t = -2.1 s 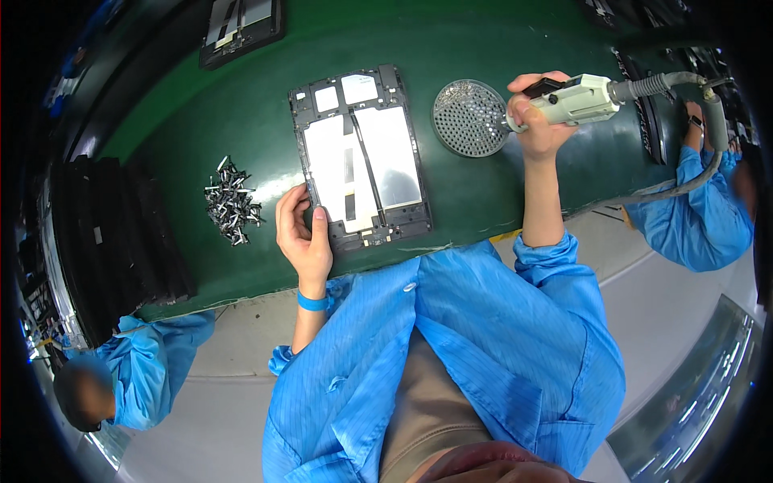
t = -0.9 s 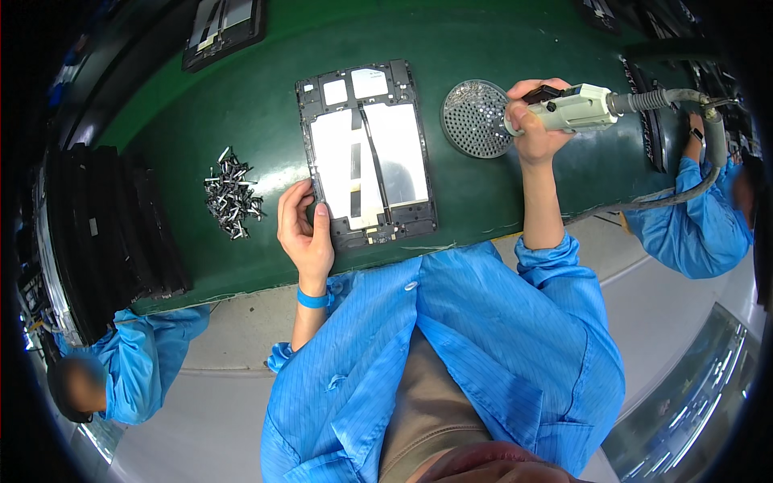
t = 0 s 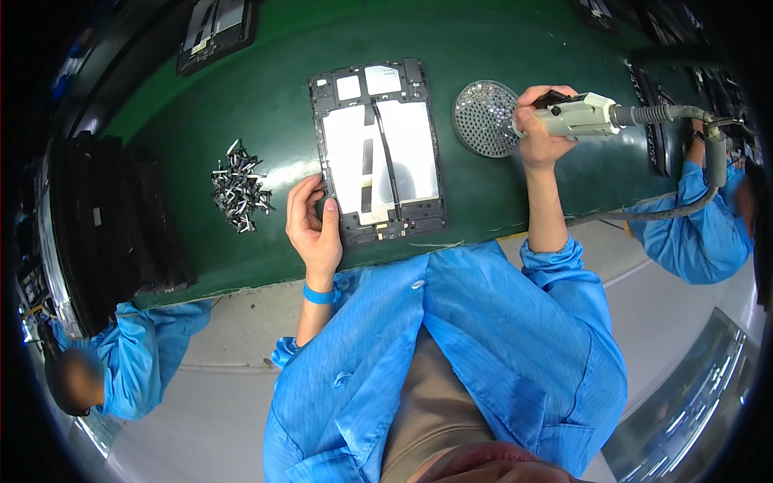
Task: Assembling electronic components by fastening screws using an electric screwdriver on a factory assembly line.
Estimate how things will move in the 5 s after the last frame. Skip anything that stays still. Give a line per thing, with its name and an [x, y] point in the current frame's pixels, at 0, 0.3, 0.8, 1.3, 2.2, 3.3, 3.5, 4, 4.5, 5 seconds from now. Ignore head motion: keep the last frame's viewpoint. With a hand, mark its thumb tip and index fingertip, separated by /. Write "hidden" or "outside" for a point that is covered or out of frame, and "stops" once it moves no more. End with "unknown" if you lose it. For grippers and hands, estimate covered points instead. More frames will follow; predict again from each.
pale green electric screwdriver: [576, 117] [577, 111] [587, 103] [574, 89] [571, 97] [532, 75] [445, 49] [377, 62] [372, 66] [352, 82]
black tablet chassis with silver panels: [377, 151] [377, 151] [377, 151] [377, 151] [377, 151] [403, 174] [409, 187] [404, 189] [400, 192] [397, 193]
small black and silver bracket: hidden hidden hidden hidden [304, 173] [333, 110] [342, 117] [347, 120] [347, 121] hidden
left hand: [333, 199]/[319, 177] [333, 197]/[319, 176] [329, 201]/[319, 182] [273, 193]/[267, 190] [297, 162]/[294, 162] [332, 103]/[331, 100] [339, 118]/[340, 113] stops
right hand: [525, 109]/[548, 88] [524, 100]/[554, 75] [541, 95]/[566, 61] [520, 83]/[545, 43] [518, 92]/[545, 54] [474, 84]/[495, 31] [380, 70]/[397, 20] [330, 86]/[340, 41] [327, 92]/[335, 50] [309, 108]/[309, 72]

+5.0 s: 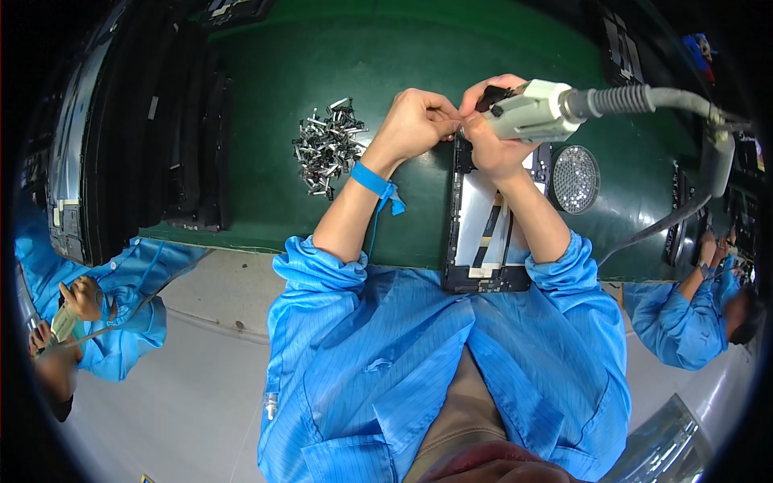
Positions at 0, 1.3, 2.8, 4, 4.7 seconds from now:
pale green electric screwdriver: [528, 115] [628, 144] [646, 88] [672, 199] [663, 216]
black tablet chassis with silver panels: [490, 215] [514, 226] [676, 93] hidden hidden
black tablet chassis with silver panels: hidden outside outside [564, 227] [558, 223]
left hand: [455, 124]/[457, 123] [414, 279]/[421, 239] outside [469, 224]/[445, 179] [473, 234]/[450, 197]
right hand: [469, 110]/[491, 80] [629, 146]/[657, 170] [640, 69]/[640, 71] [632, 203]/[660, 172] [635, 202]/[656, 181]

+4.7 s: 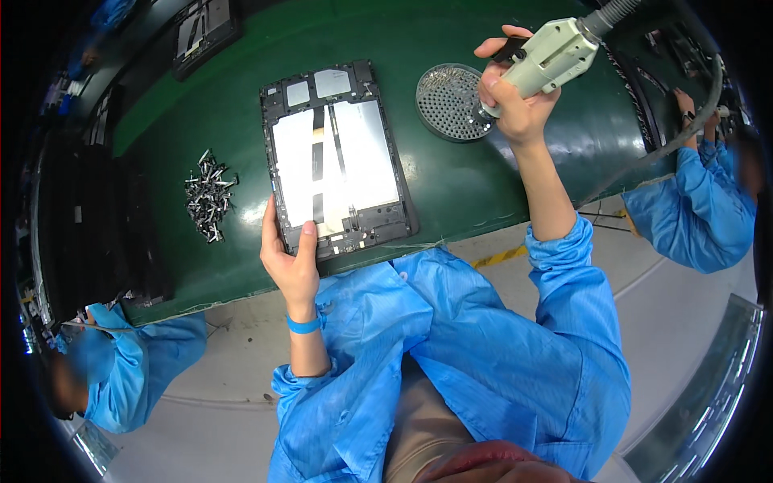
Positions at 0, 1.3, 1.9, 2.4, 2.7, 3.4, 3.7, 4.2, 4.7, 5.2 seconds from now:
pale green electric screwdriver: [546, 63] [539, 67] [537, 74] [540, 67] [542, 59] outside outside outside outside outside
black tablet chassis with silver panels: [336, 159] [334, 159] [336, 160] [336, 160] [336, 160] [336, 160] [336, 160] [336, 160] [336, 160] [351, 179]
small black and silver bracket: hidden hidden hidden hidden hidden hidden [252, 133] [274, 86] [279, 88] [278, 120]
left hand: [310, 221]/[274, 196] [305, 223]/[273, 197] [307, 226]/[275, 202] [304, 220]/[284, 202] [306, 223]/[284, 204] [236, 177]/[236, 174] [245, 139]/[250, 132] [265, 89]/[267, 82] [272, 92]/[272, 85] [272, 123]/[271, 120]
right hand: [491, 74]/[504, 29] [484, 74]/[497, 34] [479, 74]/[505, 37] [487, 70]/[511, 32] [496, 63]/[516, 25] outside outside outside outside [238, 27]/outside

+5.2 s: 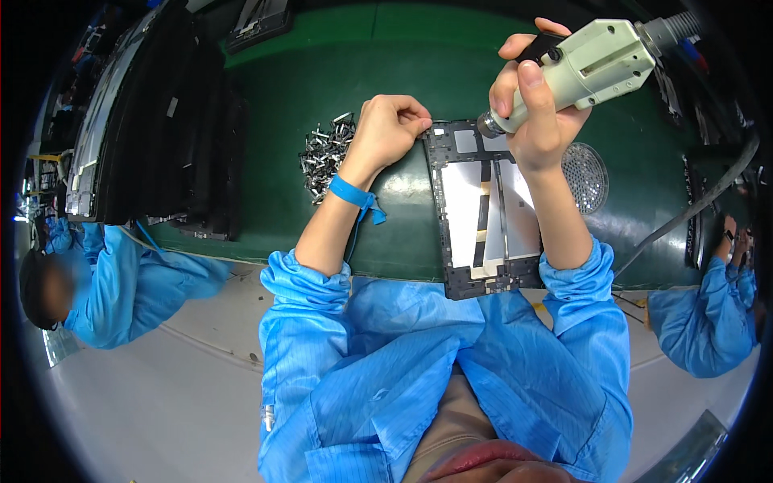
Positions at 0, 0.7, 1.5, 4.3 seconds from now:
pale green electric screwdriver: [580, 72] [513, 64] [498, 72] hidden
black tablet chassis with silver panels: [487, 209] [482, 210] [483, 211] [484, 190]
left hand: [425, 123]/[424, 120] [432, 124]/[431, 124] [431, 124]/[432, 120] [419, 147]/[431, 122]
right hand: [528, 64]/[538, 20] [454, 66]/[474, 26] [442, 75]/[463, 34] unknown

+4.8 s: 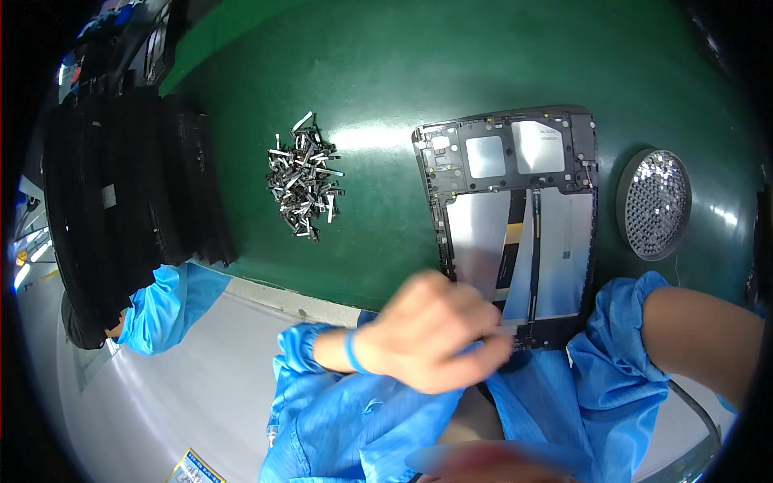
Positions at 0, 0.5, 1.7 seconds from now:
black tablet chassis with silver panels: [513, 229] [518, 207] hidden
left hand: [445, 334]/[449, 322] [497, 300]/[514, 291] [644, 1]/outside

